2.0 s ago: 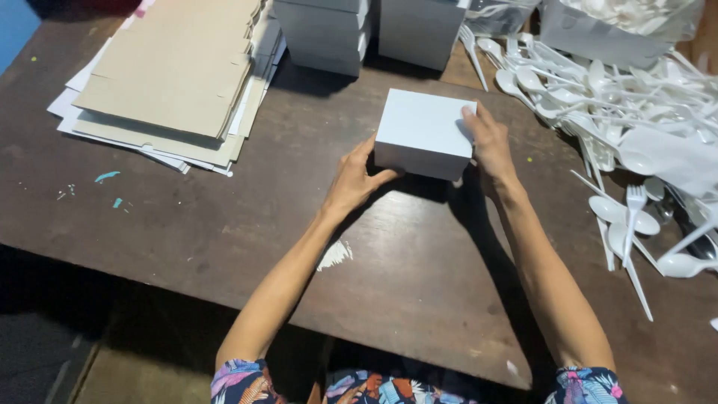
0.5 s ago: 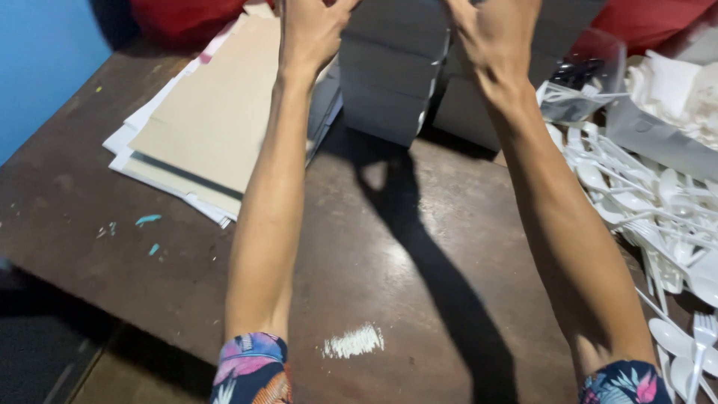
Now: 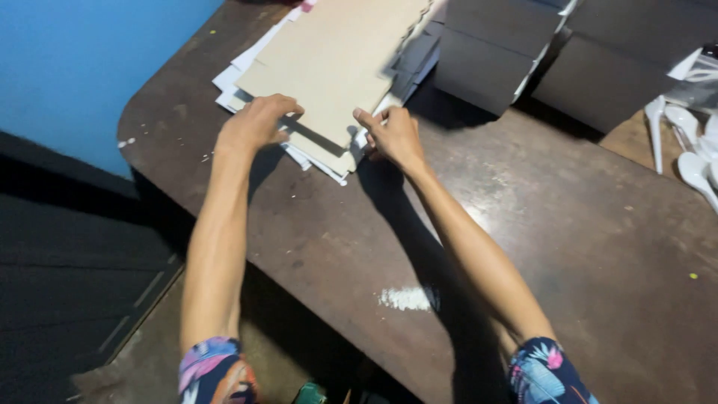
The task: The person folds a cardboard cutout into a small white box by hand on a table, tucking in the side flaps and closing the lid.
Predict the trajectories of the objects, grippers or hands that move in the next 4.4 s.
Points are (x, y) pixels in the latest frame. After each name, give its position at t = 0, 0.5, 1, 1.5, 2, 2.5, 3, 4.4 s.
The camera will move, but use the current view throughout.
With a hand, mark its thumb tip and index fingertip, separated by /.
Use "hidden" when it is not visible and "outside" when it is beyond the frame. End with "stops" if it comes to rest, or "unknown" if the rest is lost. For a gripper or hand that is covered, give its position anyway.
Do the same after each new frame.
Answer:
scalloped cardboard box cutout: (325, 62) (322, 58) (321, 55) (337, 45) (337, 36) (287, 22) (335, 119) outside
left hand: (286, 135)/(302, 112) (291, 121)/(294, 109) (292, 99)/(293, 101) (299, 98)/(293, 94) (290, 83)/(285, 84) (241, 46)/(242, 40) (329, 219)/(337, 212) (545, 290)/(561, 268)
right hand: (356, 111)/(369, 135) (345, 118)/(354, 142) (361, 101)/(355, 141) (368, 100)/(355, 142) (352, 121)/(361, 145) (355, 127)/(364, 146) (371, 138)/(378, 147) outside

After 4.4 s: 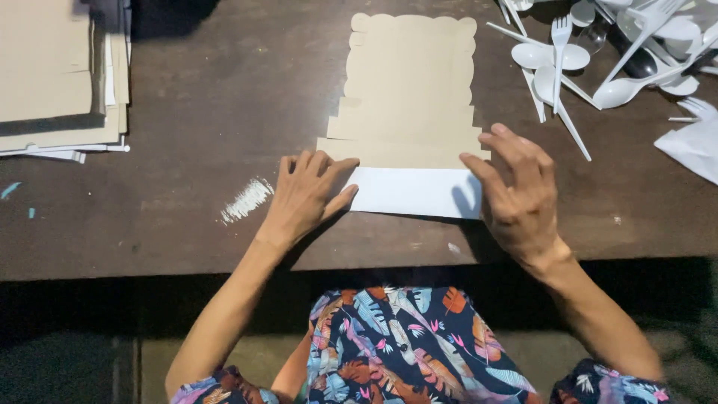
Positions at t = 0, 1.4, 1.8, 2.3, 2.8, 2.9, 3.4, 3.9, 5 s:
scalloped cardboard box cutout: (406, 121) (409, 109) (410, 112) (407, 111) (404, 117) (408, 119) (405, 167) (409, 138) (406, 141)
left hand: (354, 189)/(356, 162) (403, 215)/(404, 171) (391, 248)/(400, 205) (356, 248)/(360, 205) (346, 223)/(349, 186) (352, 219)/(346, 154) (335, 225)/(324, 192) (347, 131)/(338, 90) (426, 216)/(437, 156)
right hand: (488, 161)/(469, 152) (470, 244)/(471, 191) (476, 247)/(474, 197) (386, 262)/(382, 204) (506, 226)/(511, 180) (480, 228)/(494, 163) (545, 230)/(548, 203) (469, 117)/(493, 76) (473, 238)/(465, 192)

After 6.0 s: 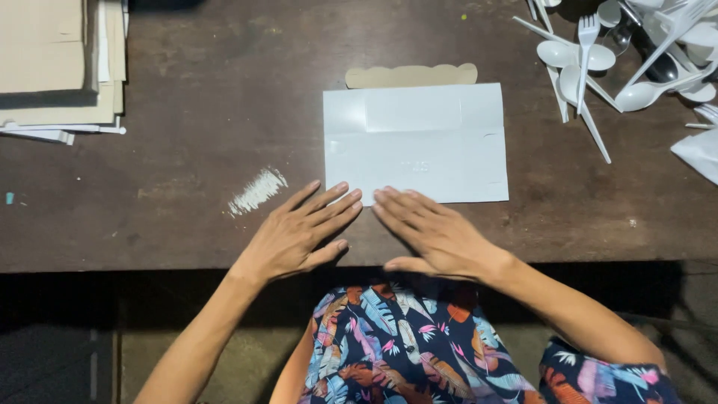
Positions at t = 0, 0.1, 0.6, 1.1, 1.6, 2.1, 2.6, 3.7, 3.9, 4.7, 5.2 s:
scalloped cardboard box cutout: (415, 140) (414, 140) (421, 140) (422, 130) (427, 132) (415, 146) (419, 164) (421, 175) (427, 175) (422, 175) (418, 176)
left hand: (350, 246)/(362, 208) (348, 245)/(362, 209) (376, 212)/(390, 111) (380, 184)/(394, 65) (375, 176)/(414, 142) (351, 236)/(389, 217) (384, 230)/(379, 205) (414, 177)/(400, 119) (406, 179)/(380, 115) (394, 192)/(369, 112) (385, 198)/(359, 112)
right hand: (386, 268)/(378, 209) (424, 257)/(420, 206) (488, 231)/(511, 162) (464, 203)/(483, 96) (513, 37)/outside (425, 45)/(427, 7) (516, 156)/(481, 130) (412, 171)/(422, 120) (460, 160)/(472, 113) (458, 160)/(473, 112) (423, 158)/(430, 108)

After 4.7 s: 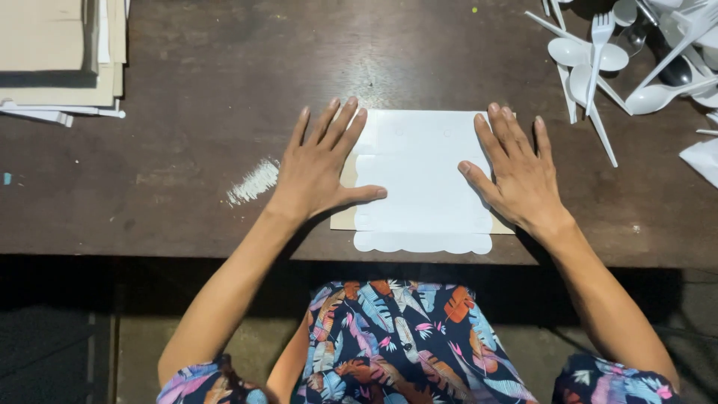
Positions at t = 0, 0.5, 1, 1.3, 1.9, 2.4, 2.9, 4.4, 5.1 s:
scalloped cardboard box cutout: (422, 180) (418, 180) (423, 178) (426, 179) (422, 177) (433, 169) (432, 149) (419, 172) (415, 174)
left hand: (394, 196)/(371, 113) (384, 201)/(362, 113) (405, 258)/(415, 163) (423, 268)/(439, 168) (398, 213)/(338, 134) (401, 194)/(377, 102) (398, 115)/(396, 66) (467, 153)/(456, 95) (401, 158)/(392, 95)
right hand: (460, 166)/(477, 117) (424, 162)/(434, 111) (473, 159)/(484, 113) (475, 160)/(486, 112) (473, 155)/(482, 112) (538, 122)/(503, 91) (480, 103)/(503, 70) (459, 146)/(461, 108) (439, 141)/(444, 93)

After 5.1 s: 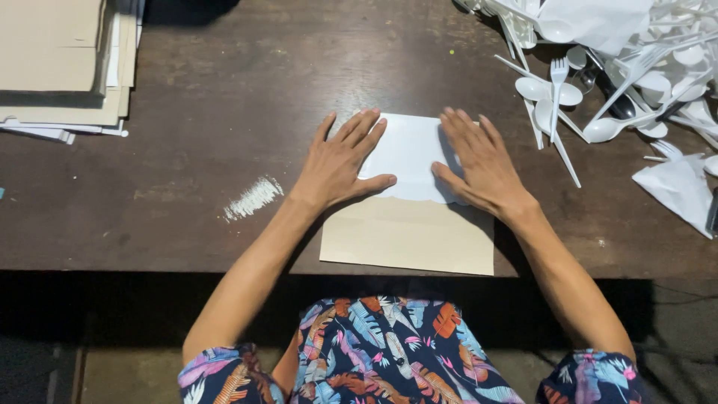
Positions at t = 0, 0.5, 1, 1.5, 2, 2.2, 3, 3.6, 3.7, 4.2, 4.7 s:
left hand: (395, 180)/(386, 124) (397, 196)/(386, 125) (388, 181)/(384, 139) (403, 97)/(368, 79) (387, 122)/(382, 87) (385, 122)/(382, 88) (438, 123)/(440, 90) (387, 124)/(375, 86) (387, 126)/(374, 87) (391, 125)/(351, 77) (387, 110)/(359, 76)
right hand: (429, 165)/(433, 123) (453, 176)/(463, 127) (455, 188)/(452, 158) (448, 105)/(471, 95) (445, 96)/(452, 74) (385, 104)/(384, 74) (449, 121)/(456, 90) (393, 116)/(402, 81) (393, 121)/(404, 87) (418, 121)/(414, 89) (385, 102)/(387, 73)

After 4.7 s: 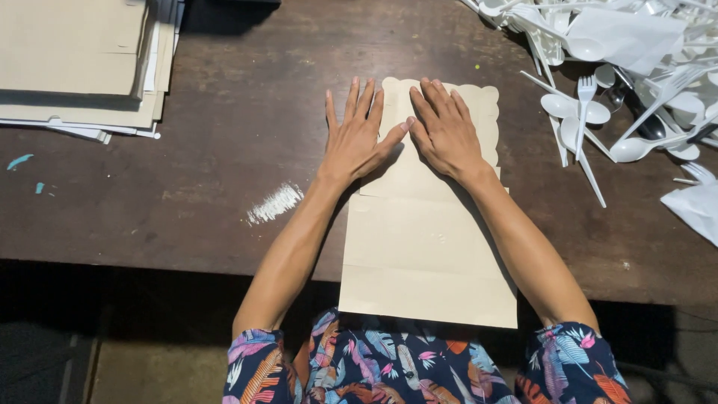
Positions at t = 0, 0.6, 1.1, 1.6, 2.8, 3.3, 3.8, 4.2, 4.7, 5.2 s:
left hand: (410, 128)/(383, 93) (394, 115)/(408, 88) (397, 93)/(391, 79) (400, 128)/(376, 77) (425, 162)/(378, 84) (495, 164)/(463, 128) (498, 148)/(467, 122) (474, 142)/(473, 106) (468, 138)/(470, 102) (466, 134)/(469, 100)
right hand: (408, 120)/(411, 90) (414, 119)/(414, 90) (412, 119)/(411, 93) (410, 119)/(408, 94) (420, 110)/(420, 84) (481, 95)/(494, 93) (507, 85)/(510, 75) (491, 90)/(492, 97) (484, 99)/(483, 79) (474, 106)/(487, 82)

